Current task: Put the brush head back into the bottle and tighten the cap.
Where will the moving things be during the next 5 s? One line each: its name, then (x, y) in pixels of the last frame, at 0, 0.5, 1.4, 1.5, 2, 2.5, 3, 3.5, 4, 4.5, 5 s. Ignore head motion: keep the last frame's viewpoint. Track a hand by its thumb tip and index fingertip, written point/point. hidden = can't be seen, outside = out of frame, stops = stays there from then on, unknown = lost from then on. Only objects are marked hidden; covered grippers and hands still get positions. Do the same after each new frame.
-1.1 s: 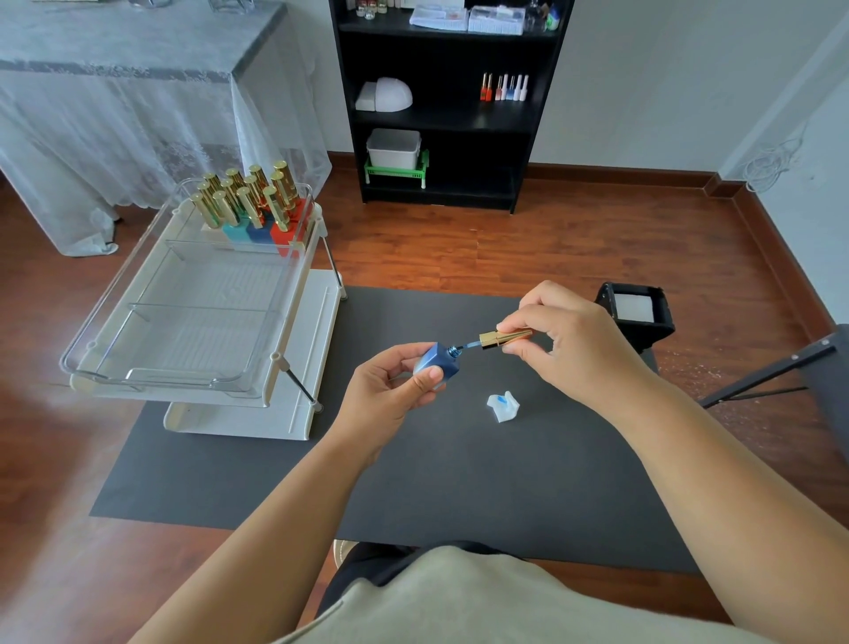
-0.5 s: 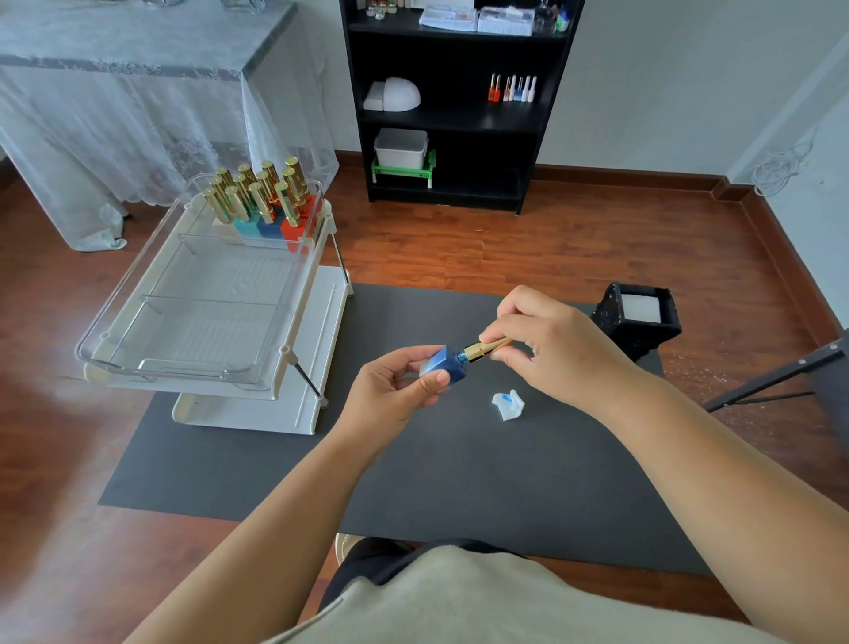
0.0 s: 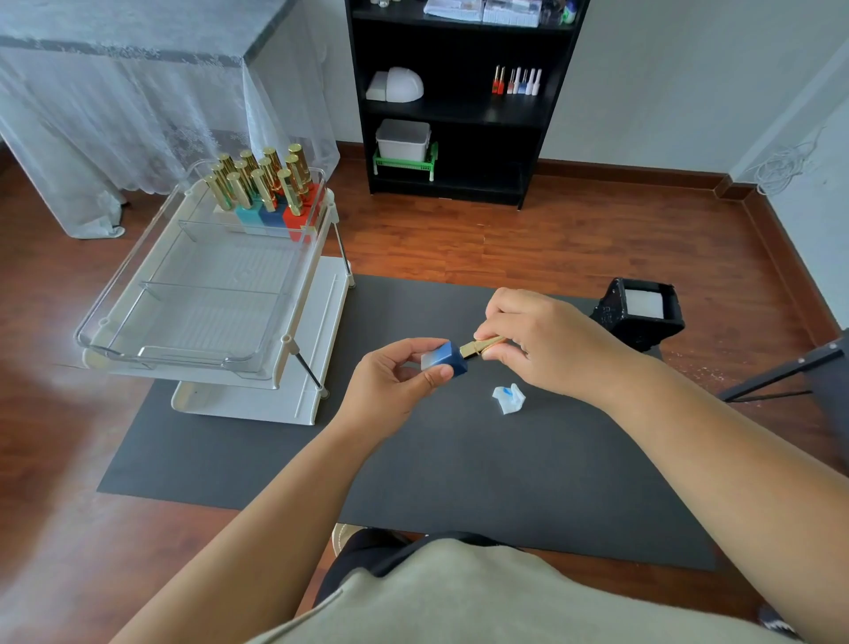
gold nail polish cap with brush: (483, 345) (478, 344) (487, 341) (487, 341) (487, 341) (492, 339) (500, 346) (500, 346) (501, 349) stops
left hand: (450, 367)/(449, 345) (450, 366)/(447, 340) (457, 363)/(455, 339) (456, 366)/(454, 340) (462, 364)/(457, 338) (461, 363)/(458, 337) (467, 368)/(464, 341) stops
right hand: (488, 351)/(482, 344) (477, 337)/(473, 336) (498, 339)/(484, 327) (496, 339)/(484, 322) (503, 340)/(491, 324) (513, 342)/(499, 324) (515, 350)/(502, 336) (511, 353)/(502, 335) (512, 355)/(501, 340) stops

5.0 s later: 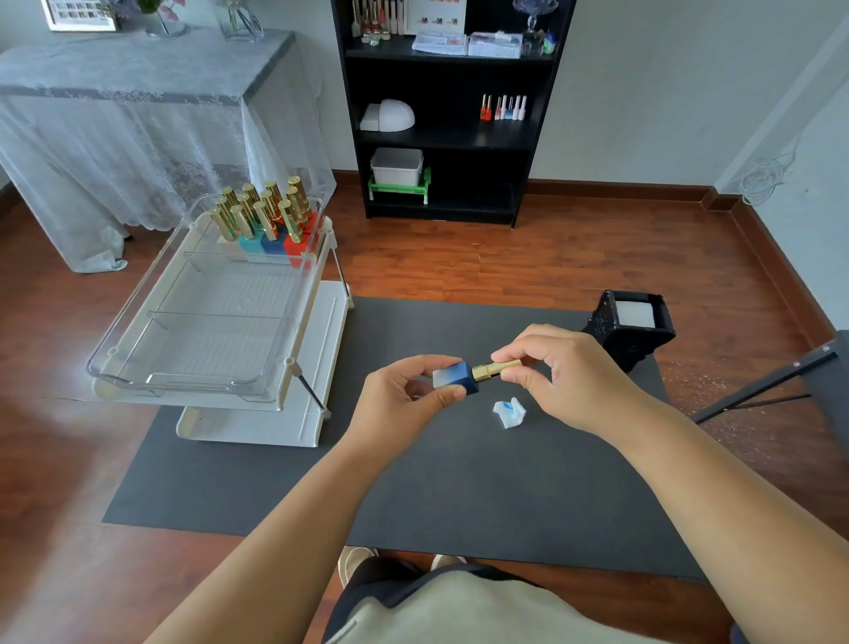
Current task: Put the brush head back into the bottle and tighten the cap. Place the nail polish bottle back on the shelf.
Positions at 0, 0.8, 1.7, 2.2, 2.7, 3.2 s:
blue nail polish bottle: (455, 378) (419, 346) (258, 261) (255, 268) stops
gold nail polish cap with brush: (496, 369) (445, 313) (261, 228) (256, 242) stops
left hand: (463, 387)/(460, 361) (426, 354)/(422, 334) (245, 342)/(246, 302) (247, 342)/(249, 303) (237, 342)/(247, 303) (239, 343)/(247, 302)
right hand: (506, 371)/(494, 357) (445, 317)/(438, 288) (259, 231)/(249, 213) (253, 247)/(246, 232) (256, 244)/(252, 227) (254, 246)/(250, 225)

